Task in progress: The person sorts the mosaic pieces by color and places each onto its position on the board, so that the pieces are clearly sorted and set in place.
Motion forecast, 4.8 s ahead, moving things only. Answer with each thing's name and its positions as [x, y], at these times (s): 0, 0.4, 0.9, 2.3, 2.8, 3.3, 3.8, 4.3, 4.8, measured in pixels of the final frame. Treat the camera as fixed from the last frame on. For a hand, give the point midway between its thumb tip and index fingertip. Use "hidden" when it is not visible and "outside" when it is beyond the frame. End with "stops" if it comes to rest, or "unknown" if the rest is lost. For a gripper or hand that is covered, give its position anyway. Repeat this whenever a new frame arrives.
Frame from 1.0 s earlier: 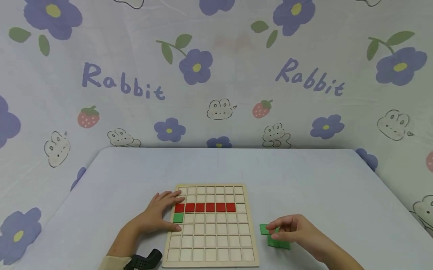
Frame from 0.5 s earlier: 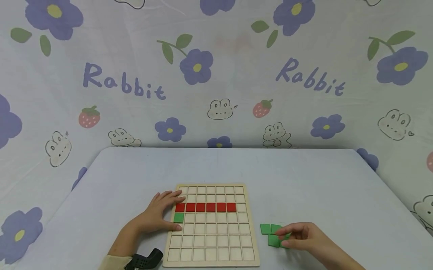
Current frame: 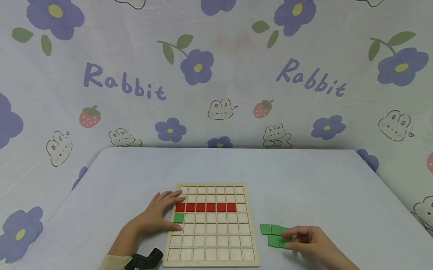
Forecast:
green square tile: [283, 243] [283, 243] [284, 242] [284, 244] [284, 245] [284, 247] [276, 242] [264, 235] [253, 231]
right hand: [281, 229] [281, 231] [280, 232] [282, 235] [282, 236] [282, 234] [275, 228] [263, 223] [253, 220]

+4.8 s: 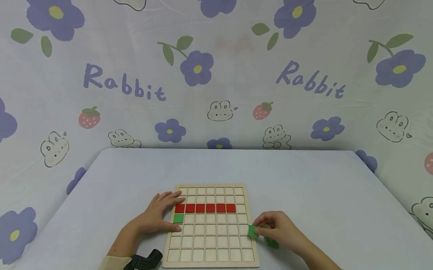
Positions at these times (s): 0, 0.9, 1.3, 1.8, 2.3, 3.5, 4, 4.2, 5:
green square tile: [253, 232] [231, 224] [220, 220] [208, 216] [197, 214] [187, 219] stops
right hand: [253, 220] [233, 214] [223, 210] [212, 207] [203, 205] [194, 209] [194, 209] [195, 208] [198, 203]

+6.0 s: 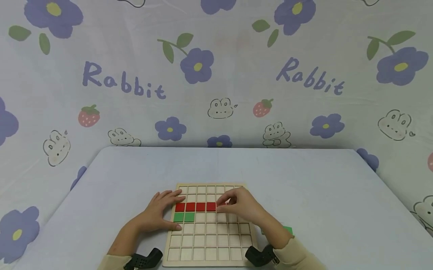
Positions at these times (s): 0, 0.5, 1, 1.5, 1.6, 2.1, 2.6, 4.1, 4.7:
green square tile: [289, 230] [289, 230] [289, 230] [289, 230] [289, 230] [289, 230] [289, 226] [289, 227] [282, 218]
right hand: [220, 201] [234, 205] [250, 206] [265, 211] [268, 211] [276, 214] [281, 214] [283, 214] [276, 207]

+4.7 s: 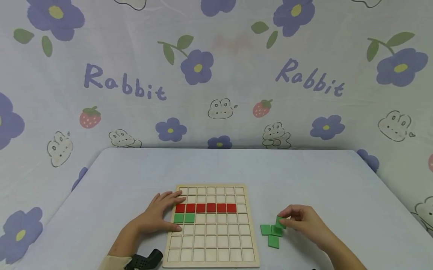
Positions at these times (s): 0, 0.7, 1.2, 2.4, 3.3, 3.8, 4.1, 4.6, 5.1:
green square tile: [280, 223] [255, 213] [237, 212] [203, 212] stops
right hand: [276, 211] [253, 203] [236, 202] [207, 202] [206, 204] [206, 205] [207, 205] [212, 203] [232, 200]

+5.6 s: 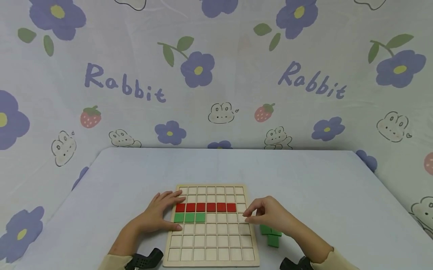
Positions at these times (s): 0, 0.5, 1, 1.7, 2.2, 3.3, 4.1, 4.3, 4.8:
green square tile: [276, 232] [276, 232] [276, 232] [276, 232] [275, 231] [277, 229] [263, 225] [258, 224] [246, 218]
right hand: [246, 212] [257, 214] [267, 215] [271, 219] [271, 222] [272, 216] [260, 213] [255, 212] [245, 207]

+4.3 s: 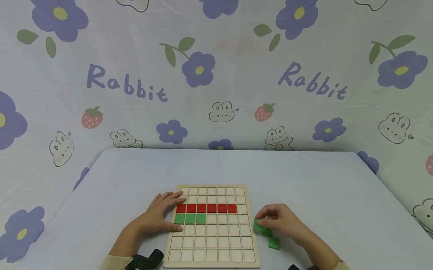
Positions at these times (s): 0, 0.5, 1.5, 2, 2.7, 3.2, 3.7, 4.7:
green square tile: [259, 225] [247, 219] [227, 213] [216, 213] [210, 216] stops
right hand: [256, 213] [246, 208] [228, 203] [218, 203] [213, 205] [214, 207] [214, 208] [224, 207]

